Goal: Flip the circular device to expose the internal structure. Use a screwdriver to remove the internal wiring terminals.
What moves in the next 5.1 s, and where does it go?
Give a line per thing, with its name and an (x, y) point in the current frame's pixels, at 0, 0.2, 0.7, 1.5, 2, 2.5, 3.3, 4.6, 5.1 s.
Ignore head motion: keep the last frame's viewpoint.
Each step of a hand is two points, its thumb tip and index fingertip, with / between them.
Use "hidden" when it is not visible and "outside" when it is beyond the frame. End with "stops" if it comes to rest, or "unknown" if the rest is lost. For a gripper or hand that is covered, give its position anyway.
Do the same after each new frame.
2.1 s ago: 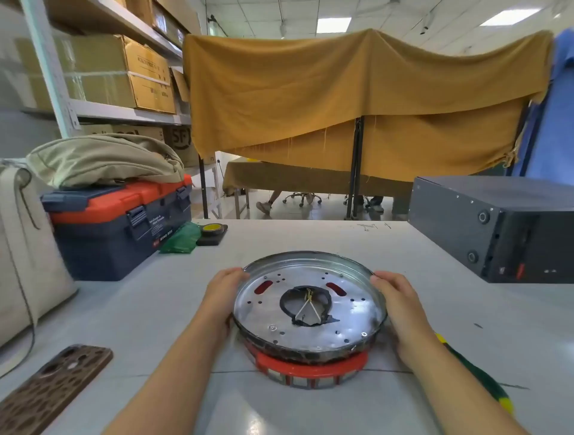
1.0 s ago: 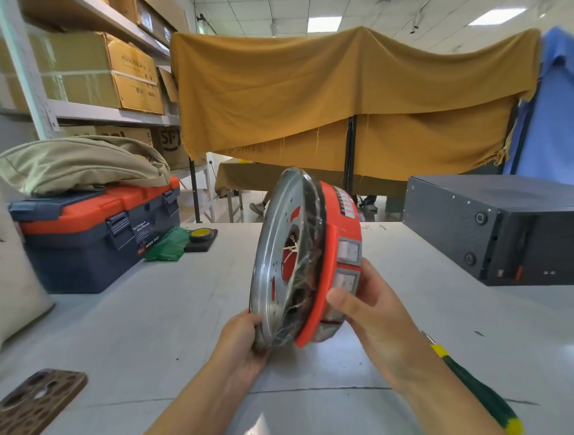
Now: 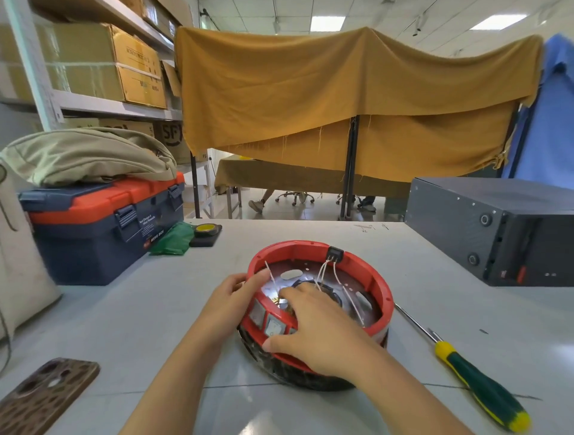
red and black circular device: (316, 314) (315, 318) (320, 337) (317, 347) (317, 348) (321, 349) (321, 351) (323, 369) (323, 370)
green and yellow screwdriver: (462, 366) (462, 366) (462, 366) (458, 351) (428, 296) (399, 254) (453, 236) (440, 210) (432, 214)
left hand: (270, 270)/(265, 277) (265, 289)/(268, 286) (267, 298)/(275, 294) (265, 294)/(272, 285) (265, 295)/(271, 285) (267, 294)/(273, 284) (266, 298)/(274, 285) (358, 298)/(364, 272) (359, 300)/(362, 273)
right hand: (258, 336)/(271, 292) (257, 335)/(267, 294) (391, 289)/(382, 285) (423, 306)/(431, 311) (402, 259)/(396, 263) (400, 256)/(371, 245) (423, 225)/(405, 247) (399, 210)/(412, 228) (389, 224)/(402, 232)

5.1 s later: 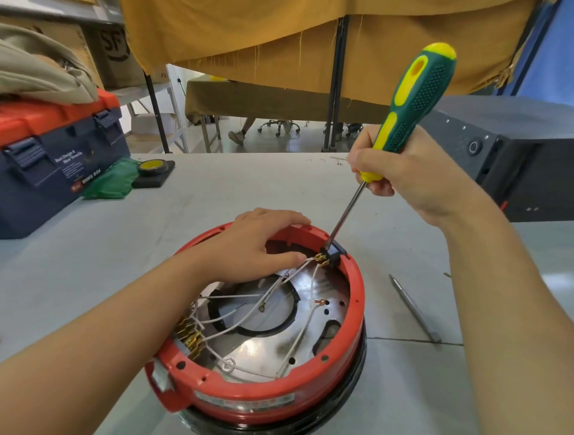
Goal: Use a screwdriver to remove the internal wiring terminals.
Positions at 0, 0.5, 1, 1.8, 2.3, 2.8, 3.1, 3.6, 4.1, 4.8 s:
green and yellow screwdriver: (391, 139) (381, 131) (360, 130) (356, 130) (369, 134) (358, 153) (354, 155) (379, 137) (374, 133) (387, 138)
left hand: (306, 253)/(316, 218) (309, 259)/(316, 229) (309, 262)/(310, 244) (307, 262)/(303, 264) stops
right hand: (344, 156)/(360, 167) (334, 153)/(349, 168) (318, 157)/(338, 173) (315, 153)/(330, 168) (325, 159)/(342, 183) (320, 169)/(335, 196) (314, 171)/(329, 199) (340, 157)/(351, 184) (336, 160)/(349, 183) (348, 158)/(360, 182)

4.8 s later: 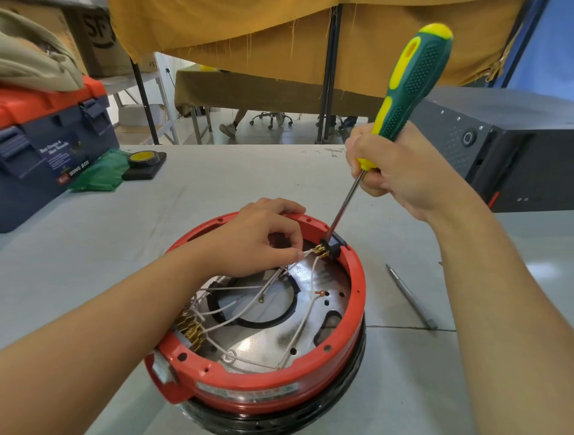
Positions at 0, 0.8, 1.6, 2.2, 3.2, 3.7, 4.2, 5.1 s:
red and black circular device: (258, 323) (258, 324) (257, 320) (259, 318) (268, 316) (255, 326) (240, 337) (238, 335)
green and yellow screwdriver: (387, 126) (392, 132) (407, 136) (414, 175) (362, 229) (361, 229) (360, 230) (362, 128)
white wire with brass terminals: (284, 267) (284, 267) (281, 266) (288, 236) (127, 262) (114, 289) (118, 284) (126, 272)
left hand: (304, 252)/(301, 258) (306, 254)/(302, 260) (298, 253)/(296, 260) (298, 221)/(296, 227) (131, 262)/(137, 252) (147, 244)/(146, 245) (282, 250)/(282, 212) (287, 267)/(297, 229)
right hand: (348, 147)/(360, 171) (353, 146)/(366, 170) (367, 136)/(377, 164) (365, 161)/(367, 162) (325, 217)/(321, 206) unknown

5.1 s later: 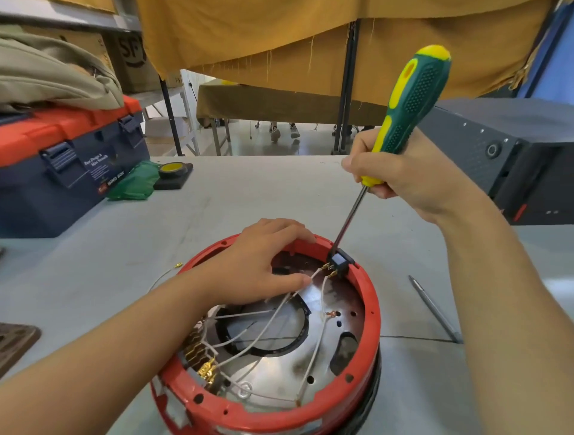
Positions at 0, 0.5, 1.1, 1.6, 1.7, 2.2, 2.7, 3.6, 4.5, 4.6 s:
green and yellow screwdriver: (389, 145) (378, 147) (373, 148) (392, 153) (387, 165) (361, 168) (386, 144) (394, 142) (425, 150) (422, 150)
white wire with brass terminals: (309, 278) (309, 278) (309, 282) (313, 282) (311, 286) (306, 285) (296, 257) (148, 284) hidden hidden
left hand: (313, 275)/(323, 239) (313, 275)/(321, 241) (314, 283)/(307, 286) (314, 287)/(306, 291) (312, 287)/(305, 291) (307, 287)/(297, 294) (297, 253)/(294, 263) (165, 283)/(164, 274) (332, 305)/(338, 233) (332, 303)/(333, 230)
right hand: (339, 158)/(364, 173) (333, 174)/(350, 185) (328, 173)/(348, 183) (347, 169)/(371, 180) (339, 182)/(362, 192) (322, 190)/(337, 201) (337, 150)/(358, 166) (338, 150)/(355, 171) (370, 159)/(389, 176) (361, 165)/(383, 178)

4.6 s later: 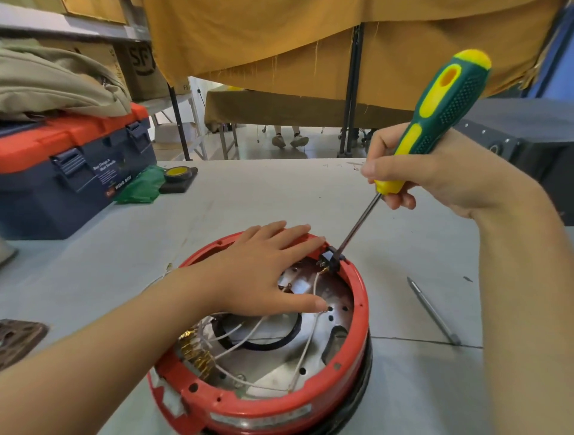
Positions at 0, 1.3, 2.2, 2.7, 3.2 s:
green and yellow screwdriver: (411, 151) (377, 156) (381, 150) (370, 161) (401, 199)
left hand: (325, 303)/(328, 231) (315, 283)/(321, 227) stops
right hand: (351, 167)/(374, 179) (329, 174)/(355, 183) (330, 167)/(355, 178) (321, 183)/(346, 192) (340, 210)/(363, 221)

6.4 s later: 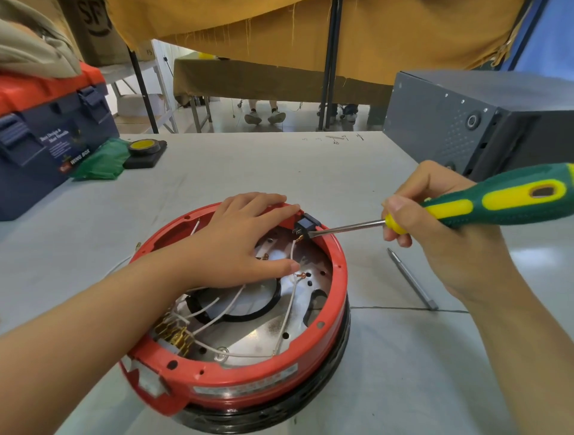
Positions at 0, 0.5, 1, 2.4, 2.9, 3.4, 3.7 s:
green and yellow screwdriver: (444, 213) (441, 215) (437, 217) (446, 215) (450, 206) (452, 200) (447, 211)

